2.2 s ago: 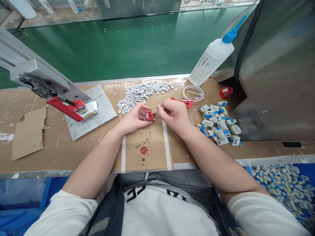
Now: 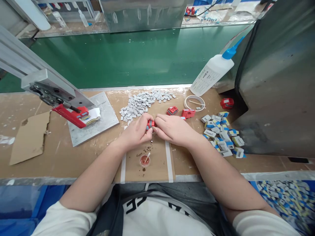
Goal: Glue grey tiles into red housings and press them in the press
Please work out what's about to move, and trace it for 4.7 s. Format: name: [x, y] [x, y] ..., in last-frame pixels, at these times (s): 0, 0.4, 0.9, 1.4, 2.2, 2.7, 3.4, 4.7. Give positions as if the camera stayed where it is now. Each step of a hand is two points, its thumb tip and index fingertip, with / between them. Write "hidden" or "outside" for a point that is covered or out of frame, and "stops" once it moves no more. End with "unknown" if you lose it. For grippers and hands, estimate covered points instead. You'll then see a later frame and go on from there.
red plastic housing: [150, 125] [151, 126] [150, 125] [148, 126] [149, 124] [149, 161] [131, 186] [118, 171]
grey, yellow and blue block: hidden hidden hidden hidden [215, 134] [201, 140] [143, 191] [125, 168]
left hand: [150, 129]/[152, 123] [149, 131]/[151, 126] [149, 130]/[151, 125] [148, 131]/[150, 123] [157, 134]/[153, 120] [161, 173]/[158, 146] [143, 195]/[137, 174] [127, 173]/[124, 153]
right hand: [152, 128]/[156, 128] [152, 129]/[155, 129] [152, 128]/[154, 129] [151, 132]/[154, 129] [208, 132]/[208, 130] [202, 140]/[192, 137] [143, 201]/[137, 177] [123, 179]/[120, 164]

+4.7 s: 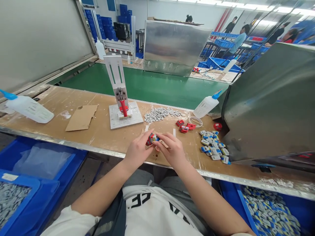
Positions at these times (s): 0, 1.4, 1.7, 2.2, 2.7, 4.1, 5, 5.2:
red plastic housing: [150, 140] [117, 132] [115, 129] [115, 127] [117, 122] [121, 112] [115, 114] [112, 114]
red housing with blue block: [126, 109] [126, 109] [126, 109] [131, 123] [157, 128] hidden [157, 129] [157, 129]
red press lever: [124, 109] [122, 87] [115, 70] stops
grey, yellow and blue block: [155, 138] [121, 129] [120, 128] [119, 126] [121, 121] [124, 111] [120, 112] [118, 114]
left hand: [154, 144]/[155, 131] [123, 131]/[122, 124] [122, 130]/[121, 121] [122, 128]/[119, 123] [125, 123]/[121, 118] [125, 115]/[124, 110] [119, 117]/[117, 111] [116, 116]/[116, 110]
right hand: [155, 141]/[153, 135] [123, 102]/[117, 92] [124, 94]/[119, 80] [130, 128]/[129, 121] [155, 132]/[152, 126] [125, 115]/[124, 112] [131, 74]/[131, 72] [128, 67]/[127, 63]

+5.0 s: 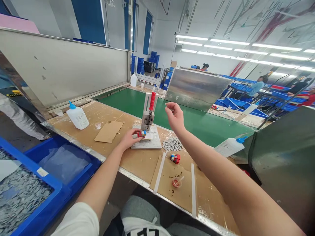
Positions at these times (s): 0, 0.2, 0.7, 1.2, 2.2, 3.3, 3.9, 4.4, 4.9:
red plastic housing: [139, 134] [137, 133] [145, 131] [145, 132] [145, 131] [147, 131] [146, 131] [145, 130] [148, 130]
red press lever: [152, 101] [152, 101] [151, 103] [151, 121] [156, 126] [150, 135] [150, 133] stops
left hand: [142, 138]/[141, 132] [141, 136]/[141, 131] [147, 135]/[146, 127] [149, 134]/[148, 128] [149, 134]/[148, 128] [149, 135]/[148, 129] [142, 132]/[148, 130] [145, 134]/[148, 129] [149, 137]/[148, 127]
right hand: [166, 108]/[166, 106] [165, 103]/[164, 99] [148, 88]/[147, 94] [148, 119]/[155, 127] [148, 121]/[153, 123] [145, 138]/[148, 139] [146, 138]/[149, 139] [147, 139]/[154, 141] [175, 159]/[177, 154]

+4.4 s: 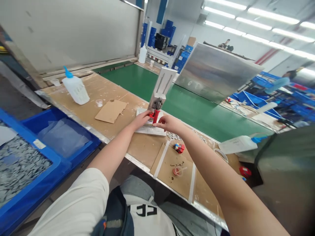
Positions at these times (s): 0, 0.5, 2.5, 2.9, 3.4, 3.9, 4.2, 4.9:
red housing with blue block: [179, 147] [183, 147] [204, 114] [205, 110] [226, 118] stops
red plastic housing: hidden [203, 151] [203, 151] [203, 151] [203, 149] [184, 140] [186, 141] [188, 146]
thin glue stick: [181, 169] [181, 169] [181, 169] [181, 169] [181, 169] [181, 169] [182, 171] [188, 170]
left hand: [151, 119]/[155, 114] [155, 123]/[155, 112] [149, 115]/[148, 111] [149, 114]/[151, 106] [184, 141]/[185, 140] [192, 140]/[190, 139] [193, 149]/[191, 141] [193, 153]/[192, 145]
right hand: [153, 125]/[160, 128] [179, 149]/[182, 144] [198, 116]/[202, 115] [199, 113]/[205, 111] [201, 151]/[207, 151] [188, 160]/[194, 165] [184, 169]/[191, 175] [194, 164]/[203, 174]

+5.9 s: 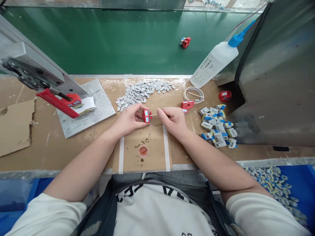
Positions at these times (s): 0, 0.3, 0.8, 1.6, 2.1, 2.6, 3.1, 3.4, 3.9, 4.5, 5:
red plastic housing: [147, 116] [146, 115] [145, 114] [147, 113] [147, 110] [145, 110] [148, 113] [147, 113] [147, 113] [147, 114] [146, 111]
thin glue stick: [155, 115] [156, 122] [145, 148] stops
small grey tile: hidden hidden hidden [154, 106] [157, 108] [157, 106] [160, 107] [153, 110] [151, 111] [149, 113] hidden
left hand: [151, 124]/[149, 113] [152, 125]/[148, 113] [150, 124]/[146, 112] [149, 124]/[145, 112] [149, 121]/[144, 108] [150, 120]/[144, 105] [150, 122]/[147, 106] [150, 121]/[147, 107] [148, 120]/[148, 109] [148, 120]/[148, 110] [148, 116]/[152, 105]
right hand: [156, 109]/[170, 120] [160, 116]/[174, 126] [148, 113]/[153, 117] [153, 104]/[154, 103] [155, 107]/[159, 106] [158, 106]/[158, 106] [160, 107]/[160, 108] [153, 111]/[154, 111] [150, 112]/[151, 114] [150, 112]/[150, 114] [151, 111]/[153, 116]

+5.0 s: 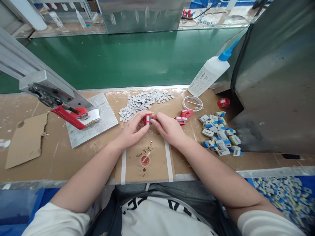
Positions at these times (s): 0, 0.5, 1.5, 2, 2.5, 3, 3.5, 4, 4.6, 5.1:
red plastic housing: [148, 120] [146, 120] [147, 123] [147, 126] [146, 124] [146, 125] [145, 124] [145, 122] [139, 125] [142, 121]
left hand: [148, 126]/[152, 115] [147, 124]/[151, 116] [146, 127]/[152, 117] [146, 130]/[151, 121] [147, 129]/[151, 119] [147, 129]/[150, 122] [147, 128]/[149, 119] [146, 126]/[149, 119] [142, 123]/[143, 120] [148, 126]/[145, 118]
right hand: [151, 121]/[154, 125] [149, 124]/[152, 129] [149, 126]/[150, 129] [149, 129]/[150, 133] [150, 128]/[151, 131] [150, 130]/[151, 134] [149, 129]/[151, 130] [150, 127]/[152, 130] [144, 157]/[155, 155] [146, 158]/[156, 158]

